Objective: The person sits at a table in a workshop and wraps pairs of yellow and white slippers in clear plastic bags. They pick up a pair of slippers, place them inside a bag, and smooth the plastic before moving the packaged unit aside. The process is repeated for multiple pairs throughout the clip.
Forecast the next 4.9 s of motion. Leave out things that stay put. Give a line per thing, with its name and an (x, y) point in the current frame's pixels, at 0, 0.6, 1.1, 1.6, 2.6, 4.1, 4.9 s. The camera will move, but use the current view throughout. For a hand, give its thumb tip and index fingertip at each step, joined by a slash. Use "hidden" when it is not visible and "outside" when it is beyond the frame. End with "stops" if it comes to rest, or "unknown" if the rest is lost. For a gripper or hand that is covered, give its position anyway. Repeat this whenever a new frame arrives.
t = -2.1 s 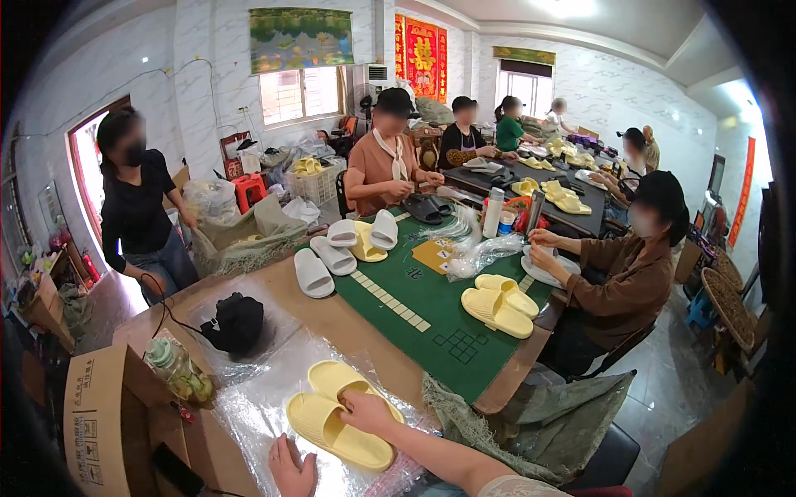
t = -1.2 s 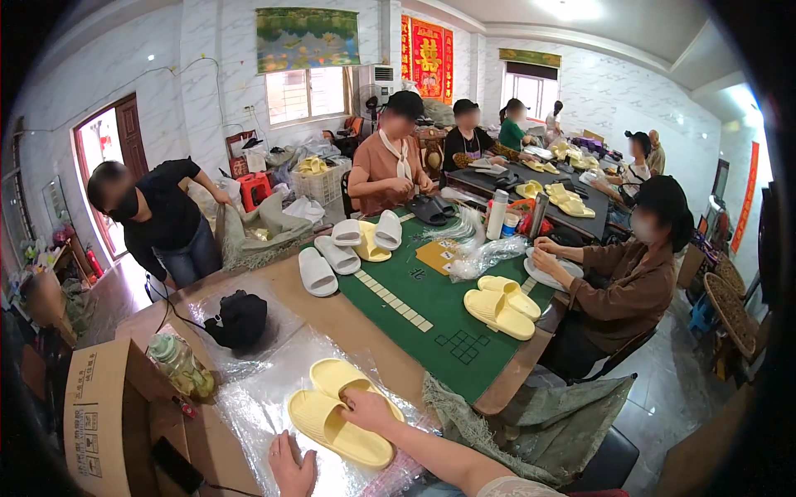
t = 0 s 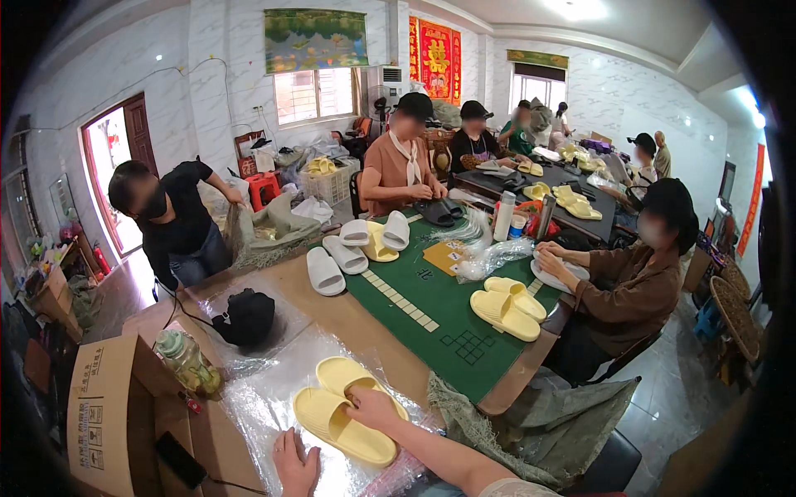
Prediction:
pair of yellow slippers: (350, 410) (350, 410) (349, 411) (349, 410) (347, 411) (347, 410) (446, 429)
left hand: (317, 453)/(291, 432) (317, 452)/(293, 433) (317, 452)/(295, 434) (315, 452)/(296, 435) (314, 451)/(296, 434) (366, 480)/(323, 444) (347, 457)/(346, 453)
right hand: (346, 407)/(352, 397) (347, 407)/(350, 396) (346, 406)/(353, 400) (343, 406)/(351, 398) (343, 407)/(349, 397) (345, 405)/(350, 397) (453, 429)/(444, 422)

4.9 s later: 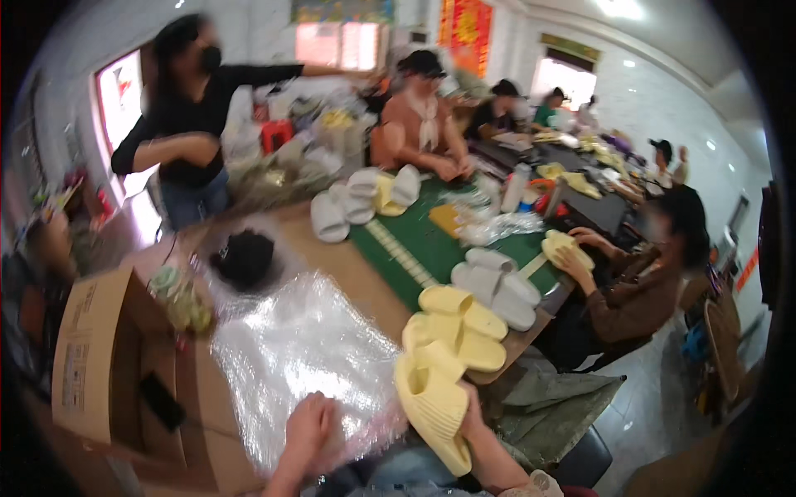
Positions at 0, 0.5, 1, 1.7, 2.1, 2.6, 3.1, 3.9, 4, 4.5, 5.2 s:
pair of yellow slippers: (433, 391) (401, 430) (347, 387) (337, 378) (329, 375) (519, 367) (510, 423) hidden hidden hidden hidden
pair of yellow slippers: (460, 326) (460, 326) (460, 326) (460, 326) (460, 326) (460, 326) (460, 326) (417, 382) (381, 409) (344, 340) (358, 330)
clear plastic bag: (311, 367) (311, 370) (325, 373) (321, 377) (322, 370) (516, 370) (510, 423) hidden hidden hidden hidden
left hand: (330, 408)/(329, 403) (330, 402)/(331, 388) (369, 442)/(375, 421) (304, 400)/(277, 374) (303, 404)/(274, 377) (308, 412)/(291, 390) (308, 409)/(293, 388) (316, 408)/(302, 386) (316, 409)/(302, 386) (317, 407)/(302, 388) (358, 412)/(353, 392)
right hand: (440, 392)/(432, 384) (416, 428)/(415, 420) (355, 386)/(362, 380) (358, 396)/(367, 383) (328, 375)/(337, 367) (530, 365)/(539, 361) (522, 371)/(529, 367) (430, 368)/(423, 362) (385, 404)/(389, 396) (344, 333)/(351, 331) (363, 326)/(366, 322)

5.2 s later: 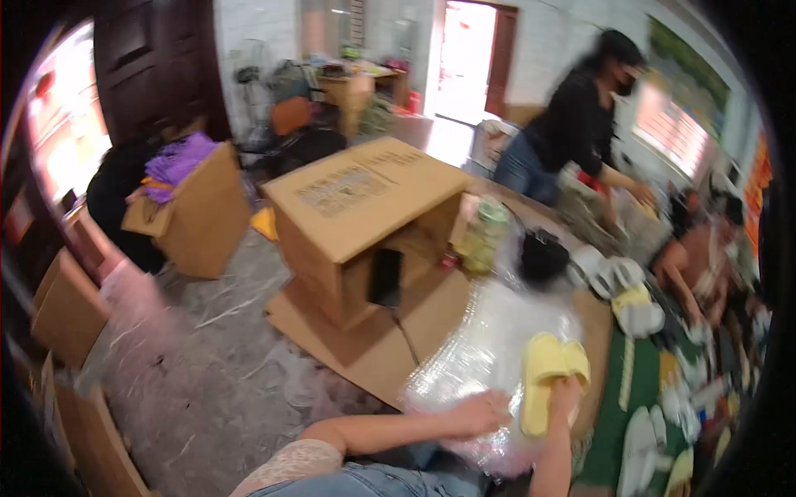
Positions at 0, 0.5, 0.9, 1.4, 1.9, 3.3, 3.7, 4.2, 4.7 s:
pair of yellow slippers: (553, 379) (584, 455) (521, 493) (520, 456) (522, 377) (518, 381) stops
left hand: (496, 430)/(509, 414) (494, 414)/(505, 403) (504, 409)/(512, 402) (510, 433)/(523, 419) (502, 452)/(527, 443) (479, 386)/(498, 364) stops
right hand: (559, 380)/(562, 379) (590, 449)/(588, 438) (518, 492)/(518, 480) (510, 451)/(516, 452) (516, 373)/(519, 379) (505, 377)/(513, 384) stops

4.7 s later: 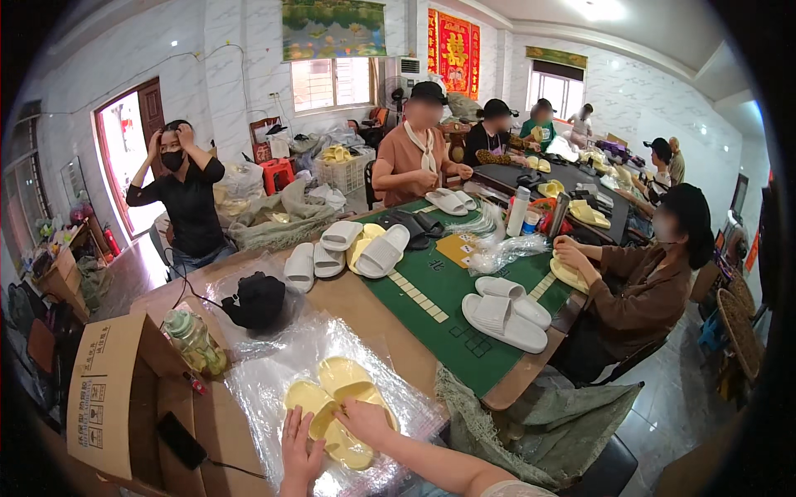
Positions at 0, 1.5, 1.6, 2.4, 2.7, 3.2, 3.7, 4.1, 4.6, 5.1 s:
pair of yellow slippers: (338, 410) (587, 426) (583, 431) hidden hidden hidden hidden hidden hidden hidden
pair of white slippers: (506, 313) (506, 313) (506, 313) (504, 311) (496, 324) (477, 354) stops
clear plastic bag: (335, 406) (584, 421) (583, 425) hidden hidden hidden hidden hidden hidden hidden
left hand: (322, 442)/(310, 416) (320, 440)/(304, 419) (320, 439)/(304, 418) (329, 436)/(310, 418) (330, 436)/(311, 418) (349, 444)/(330, 418) (381, 465)/(365, 433) stops
right hand: (334, 413)/(347, 408) (586, 413)/(593, 404) (582, 418)/(589, 410) (506, 316)/(512, 301) (501, 322)/(504, 314) (479, 349)/(490, 342) stops

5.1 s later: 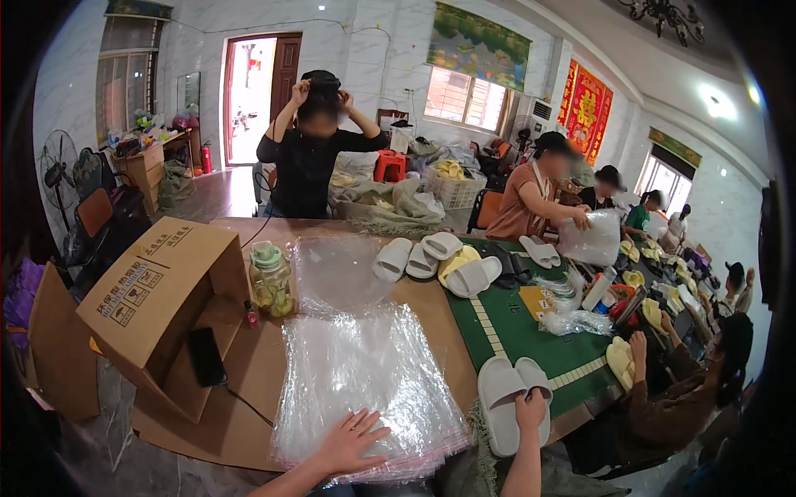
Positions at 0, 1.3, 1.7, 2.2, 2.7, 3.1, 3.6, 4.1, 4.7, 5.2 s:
pair of white slippers: (514, 401) (514, 401) (514, 403) (521, 428) (427, 476) (431, 461) (432, 459) (407, 444) (384, 417) (376, 421)
left hand: (385, 459)/(387, 429) (385, 459)/(387, 430) (386, 460)/(388, 429) (378, 446)/(379, 425) (372, 406)/(375, 405) (393, 429)/(392, 415) (390, 438)/(394, 425) (403, 447)/(408, 433) (388, 451)/(398, 435) (397, 458)/(408, 442)
right hand: (518, 398)/(528, 397) (518, 399)/(528, 399) (521, 397)/(528, 399) (533, 420)/(530, 408) (445, 472)/(440, 456) (430, 465)/(441, 456) (430, 457)/(443, 453) (410, 450)/(425, 448) (387, 425)/(400, 420) (386, 440)/(391, 430)

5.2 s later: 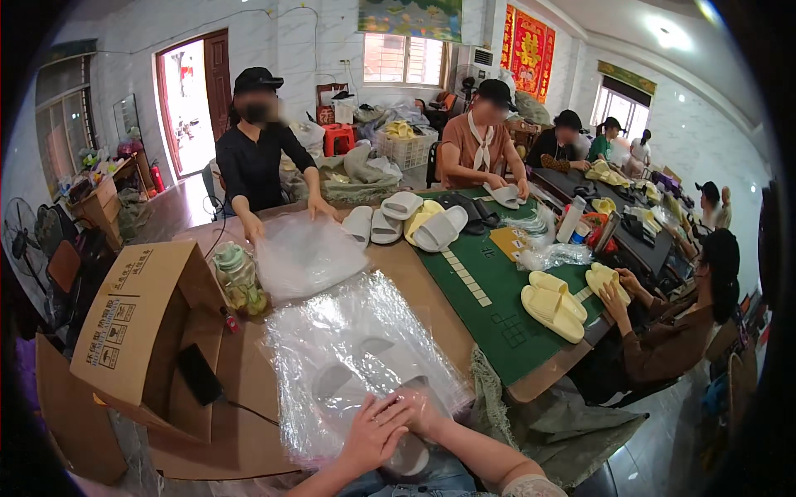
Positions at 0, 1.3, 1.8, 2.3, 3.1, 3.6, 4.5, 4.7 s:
pair of white slippers: (376, 395) (398, 369) (376, 381) stops
clear plastic bag: (366, 368) (382, 366) (365, 369) stops
left hand: (404, 429)/(411, 410) (362, 455)/(334, 418) (356, 459)/(332, 419) (368, 406)/(350, 369) (347, 398)/(346, 374) stops
right hand: (390, 412)/(393, 401) (397, 363)/(409, 365) (371, 371)/(388, 365) (429, 469)/(407, 454) (362, 383)/(386, 379) stops

